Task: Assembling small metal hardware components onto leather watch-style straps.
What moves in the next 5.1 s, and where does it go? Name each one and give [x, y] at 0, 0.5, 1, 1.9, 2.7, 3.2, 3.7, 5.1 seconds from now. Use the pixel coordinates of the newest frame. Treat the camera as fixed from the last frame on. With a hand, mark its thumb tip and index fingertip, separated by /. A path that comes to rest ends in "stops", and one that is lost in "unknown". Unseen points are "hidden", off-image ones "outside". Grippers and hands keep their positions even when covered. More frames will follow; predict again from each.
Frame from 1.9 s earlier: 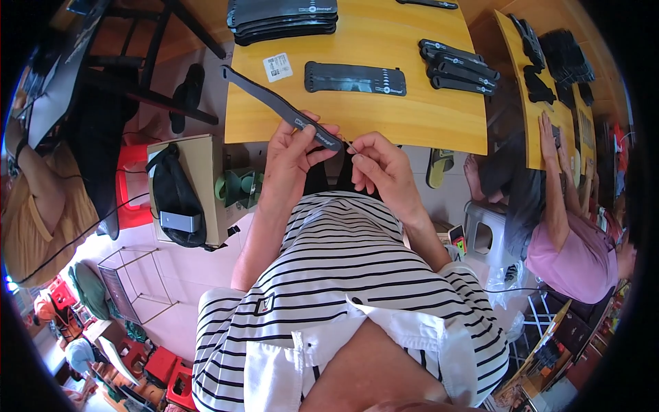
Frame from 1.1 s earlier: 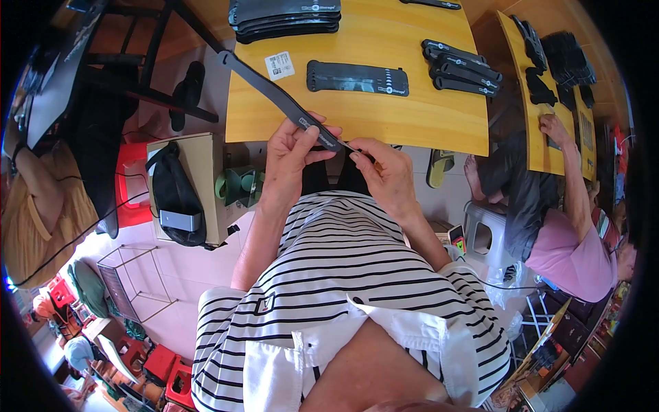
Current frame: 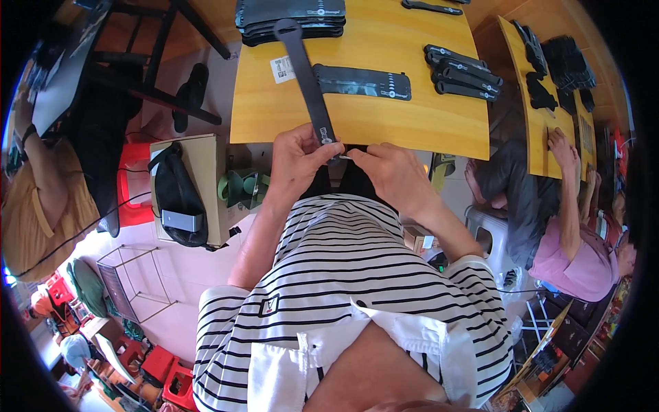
black strap with white logo: [310, 91] [328, 97] [312, 85] [250, 92] [286, 86] [266, 147] [282, 141] [298, 145]
orange-handled awl: [351, 158] [345, 165] [335, 156] hidden hidden [289, 169] [299, 163] [341, 210]
left hand: [337, 143]/[336, 137] [338, 152]/[337, 148] [329, 139]/[322, 141] [305, 116]/[302, 114] [275, 121]/[293, 128] [276, 166]/[266, 166] [281, 162]/[272, 174] [294, 147]/[294, 171]
right hand: [370, 168]/[354, 155] [360, 166]/[356, 167] [348, 162]/[342, 154] [311, 151]/[306, 141] [305, 161]/[282, 148] [292, 173]/[270, 154] [302, 167]/[279, 150] [319, 156]/[302, 153]

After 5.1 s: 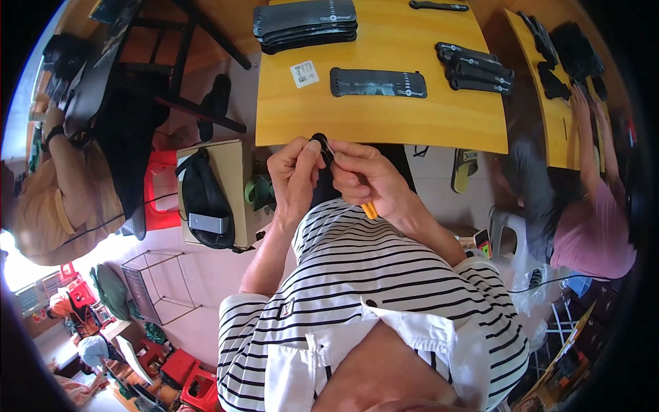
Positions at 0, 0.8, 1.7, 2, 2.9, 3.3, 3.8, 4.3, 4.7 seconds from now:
black strap with white logo: [320, 142] [353, 164] [359, 144] [355, 114] [233, 98] [264, 109] [283, 105] stops
black strap with white logo: hidden hidden hidden [396, 100] [527, 74] [532, 107] [511, 86] [348, 138] [369, 138]
orange-handled awl: [364, 203] hidden [381, 172] [416, 139] [557, 122] [543, 138] [491, 152] [425, 169] [434, 154]
left hand: [316, 144]/[317, 167] [354, 171]/[344, 184] [352, 133]/[348, 163] [323, 106]/[329, 134] [196, 150]/[215, 156] [268, 144]/[280, 148] [274, 148]/[298, 166] [347, 121]/[365, 127] [342, 125]/[349, 124]
right hand: [341, 152]/[325, 149] [361, 166]/[364, 169] [370, 131]/[373, 147] [422, 92]/[425, 110] [590, 99]/[582, 106] [572, 110]/[565, 121] [541, 108]/[536, 99] [401, 169]/[397, 160] [416, 148]/[415, 148]

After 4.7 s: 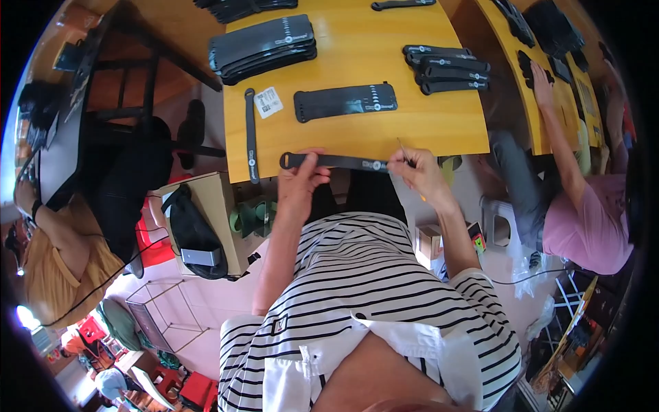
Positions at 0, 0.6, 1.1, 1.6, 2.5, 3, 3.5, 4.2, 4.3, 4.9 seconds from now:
black strap with white logo: [340, 162] [343, 116] stops
orange-handled awl: [410, 168] [409, 115] [411, 108] [410, 107] [408, 106] [408, 106] [406, 104] [381, 56] [380, 59] [377, 65]
left hand: [310, 153]/[319, 150] [296, 117]/[296, 116] [301, 114]/[298, 116] [302, 113]/[299, 116] [300, 115]/[295, 116] [300, 115]/[296, 116] [298, 114]/[291, 114] [333, 94]/[308, 69] [339, 97]/[312, 68] [334, 105]/[310, 75]
right hand: [390, 165]/[389, 164] [392, 112]/[391, 115] [392, 108]/[394, 111] [394, 107]/[397, 110] [391, 106]/[395, 109] [392, 106]/[396, 108] [392, 104]/[398, 108] [382, 63]/[388, 63] [379, 65]/[386, 65] [376, 69]/[382, 66]

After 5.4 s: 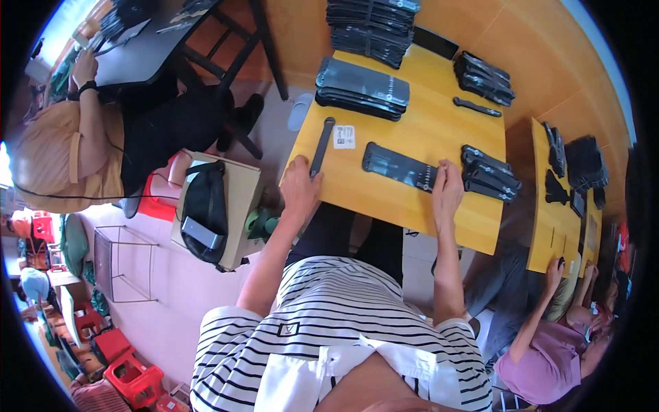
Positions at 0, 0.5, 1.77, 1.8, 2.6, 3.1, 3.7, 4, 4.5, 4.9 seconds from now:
black strap with white logo: [320, 150] [328, 162] [327, 160] [329, 161] [326, 161] [323, 159] [323, 158] [322, 158] [324, 169] [324, 174]
orange-handled awl: [400, 171] [346, 206] [378, 213] [378, 215] [385, 212] [376, 219] [376, 219] [376, 219] hidden hidden
left hand: [318, 174]/[303, 161] [343, 184]/[338, 178] [347, 170]/[355, 175] [348, 170]/[356, 175] [350, 173]/[356, 171] [350, 173]/[353, 173] [354, 177]/[356, 174] [354, 177]/[356, 175] [357, 180]/[359, 176] [362, 185]/[359, 177]
right hand: [441, 169]/[442, 162] [343, 209]/[347, 198] [384, 219]/[373, 196] [383, 219]/[372, 196] [384, 217]/[377, 194] [375, 226]/[372, 201] [377, 225]/[373, 200] [377, 226]/[372, 200] [380, 223]/[374, 198] [381, 221]/[377, 196]

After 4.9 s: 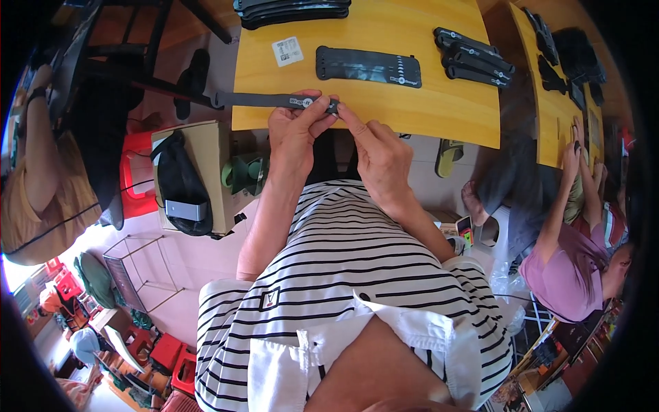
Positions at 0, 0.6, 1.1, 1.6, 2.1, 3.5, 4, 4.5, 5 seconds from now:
black strap with white logo: [274, 100] [286, 111] [274, 129] [275, 117] [287, 133] [281, 114] [272, 87] [284, 78] [281, 105]
left hand: [322, 99]/[317, 91] [327, 98]/[319, 93] [315, 98]/[311, 94] [337, 90]/[336, 81] [340, 90]/[337, 83] [340, 86]/[341, 83] [346, 98]/[343, 98] [336, 132]/[335, 124] [326, 134]/[313, 143]
right hand: [358, 135]/[342, 107] [361, 131]/[350, 101] [346, 128]/[343, 97] [360, 122]/[354, 92] [358, 118]/[354, 92] [373, 114]/[359, 91] [381, 113]/[360, 93] [362, 140]/[342, 126] [342, 140]/[326, 124]

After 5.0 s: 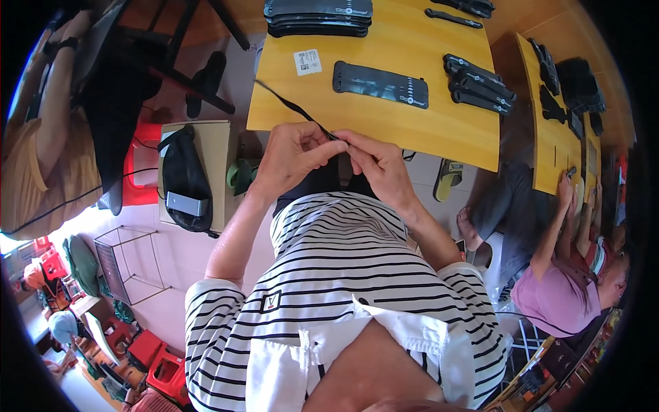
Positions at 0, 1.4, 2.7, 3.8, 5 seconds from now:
black strap with white logo: [300, 110] [367, 130] [407, 140] [316, 47] [405, 55]
orange-handled awl: hidden hidden [419, 157] [470, 97] [436, 37]
left hand: [339, 141]/[325, 150] [374, 152]/[364, 169] [405, 132]/[395, 151] [296, 35]/[306, 65] [370, 70]/[370, 99]
right hand: [353, 149]/[339, 133] [375, 152]/[382, 156] [417, 133]/[413, 151] [482, 56]/[477, 66] [449, 9]/[457, 22]

